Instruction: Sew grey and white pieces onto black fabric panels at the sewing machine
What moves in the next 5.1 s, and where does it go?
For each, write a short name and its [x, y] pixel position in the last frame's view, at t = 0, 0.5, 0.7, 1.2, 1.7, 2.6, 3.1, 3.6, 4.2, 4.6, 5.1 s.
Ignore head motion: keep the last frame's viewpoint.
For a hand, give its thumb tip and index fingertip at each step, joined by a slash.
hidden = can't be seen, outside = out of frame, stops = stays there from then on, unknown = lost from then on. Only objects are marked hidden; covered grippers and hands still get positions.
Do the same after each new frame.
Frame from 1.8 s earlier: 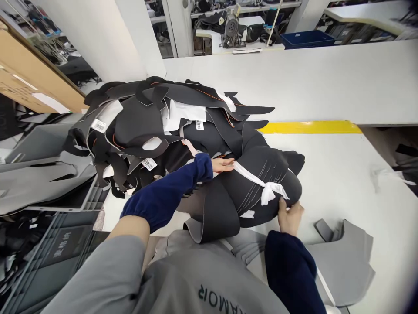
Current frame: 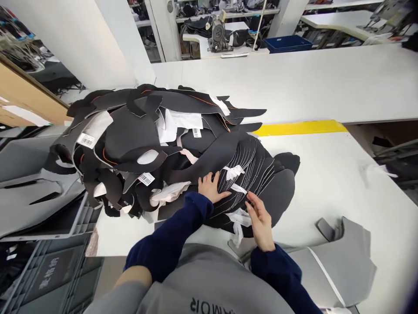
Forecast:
black fabric bundle with white knot: [219, 164] [218, 160] [218, 155] [215, 153] [215, 151] [212, 152] [207, 153] [206, 152] [204, 150] [203, 150] [199, 154]
black fabric bundle with thin white band: [242, 188] [234, 185] [230, 180] [221, 173] [218, 164] hidden hidden hidden hidden hidden hidden
grey-backed black fabric bundle with large white bow: [247, 204] [247, 204] [247, 204] [247, 204] [225, 180] [220, 175] [217, 177] [216, 175] [215, 173] [210, 171] [208, 177]
black fabric bundle tied with narrow white strip: [280, 192] [280, 192] [280, 192] [280, 192] [280, 192] [280, 192] [280, 192] [280, 192] [263, 181] [263, 180] [265, 177]
left hand: [230, 193]/[218, 173] [210, 175]/[211, 165] [213, 173]/[215, 160] [214, 173]/[212, 153] [217, 176]/[215, 176] [208, 174]/[206, 170] [208, 172]/[206, 169] [206, 171]/[206, 168] [206, 168]/[205, 167] [205, 167]/[204, 165] [204, 173]/[202, 171]
right hand: [248, 206]/[249, 195] [247, 202]/[250, 192] [229, 199]/[231, 186] [258, 212]/[260, 201] [237, 178]/[227, 173] [250, 201]/[264, 193] [258, 205]/[261, 200] [255, 199]/[265, 195] [252, 178]/[258, 172] [231, 177]/[239, 164] [236, 167]/[244, 156]

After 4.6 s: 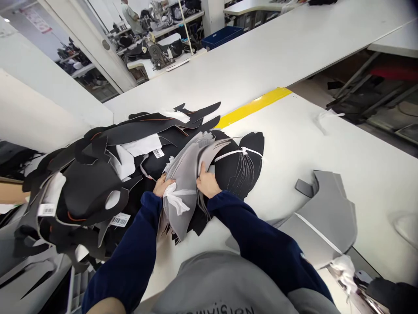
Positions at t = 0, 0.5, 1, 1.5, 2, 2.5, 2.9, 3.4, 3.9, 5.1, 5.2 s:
black fabric bundle with white knot: [169, 164] [169, 167] [170, 167] [175, 166] [235, 160] [227, 160] [219, 167] stops
black fabric bundle with thin white band: hidden hidden hidden hidden [228, 174] [219, 170] [216, 170] stops
grey-backed black fabric bundle with large white bow: [184, 181] [186, 185] [188, 185] [188, 189] [235, 185] [228, 182] [234, 179] [232, 175] stops
black fabric bundle tied with narrow white strip: [225, 170] [229, 166] [227, 172] [218, 176] [243, 168] stops
curved grey fabric bundle with white band: [318, 227] [318, 227] [318, 227] [318, 227] [318, 227] [318, 227] [292, 234] [264, 209] [269, 209] [271, 220] [271, 220]
left hand: [174, 180]/[175, 177] [177, 186]/[176, 183] [177, 185]/[177, 184] [179, 183]/[179, 183] [227, 181]/[224, 176] [225, 186]/[221, 169] [233, 205]/[237, 189] [259, 230]/[266, 215] [254, 233]/[260, 220] [264, 224]/[265, 221] unknown
right hand: [201, 179]/[205, 163] [203, 167]/[207, 154] [232, 161]/[248, 153] [218, 161]/[222, 148] [256, 183]/[270, 176] [264, 192]/[273, 183] [324, 239]/[361, 251] [280, 218]/[280, 202] [286, 204]/[294, 199] [268, 249]/[258, 238] [287, 243]/[286, 232]

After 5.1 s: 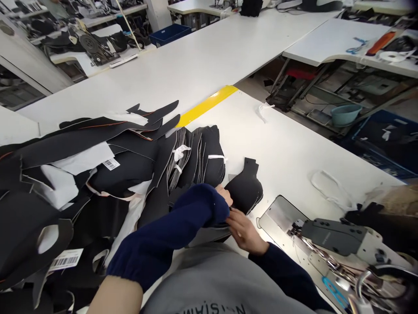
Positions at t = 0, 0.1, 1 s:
curved grey fabric bundle with white band: [235, 201] [234, 201] [217, 200]
right hand: [235, 226]/[226, 219] [248, 216]/[247, 207] [244, 210]/[250, 223]

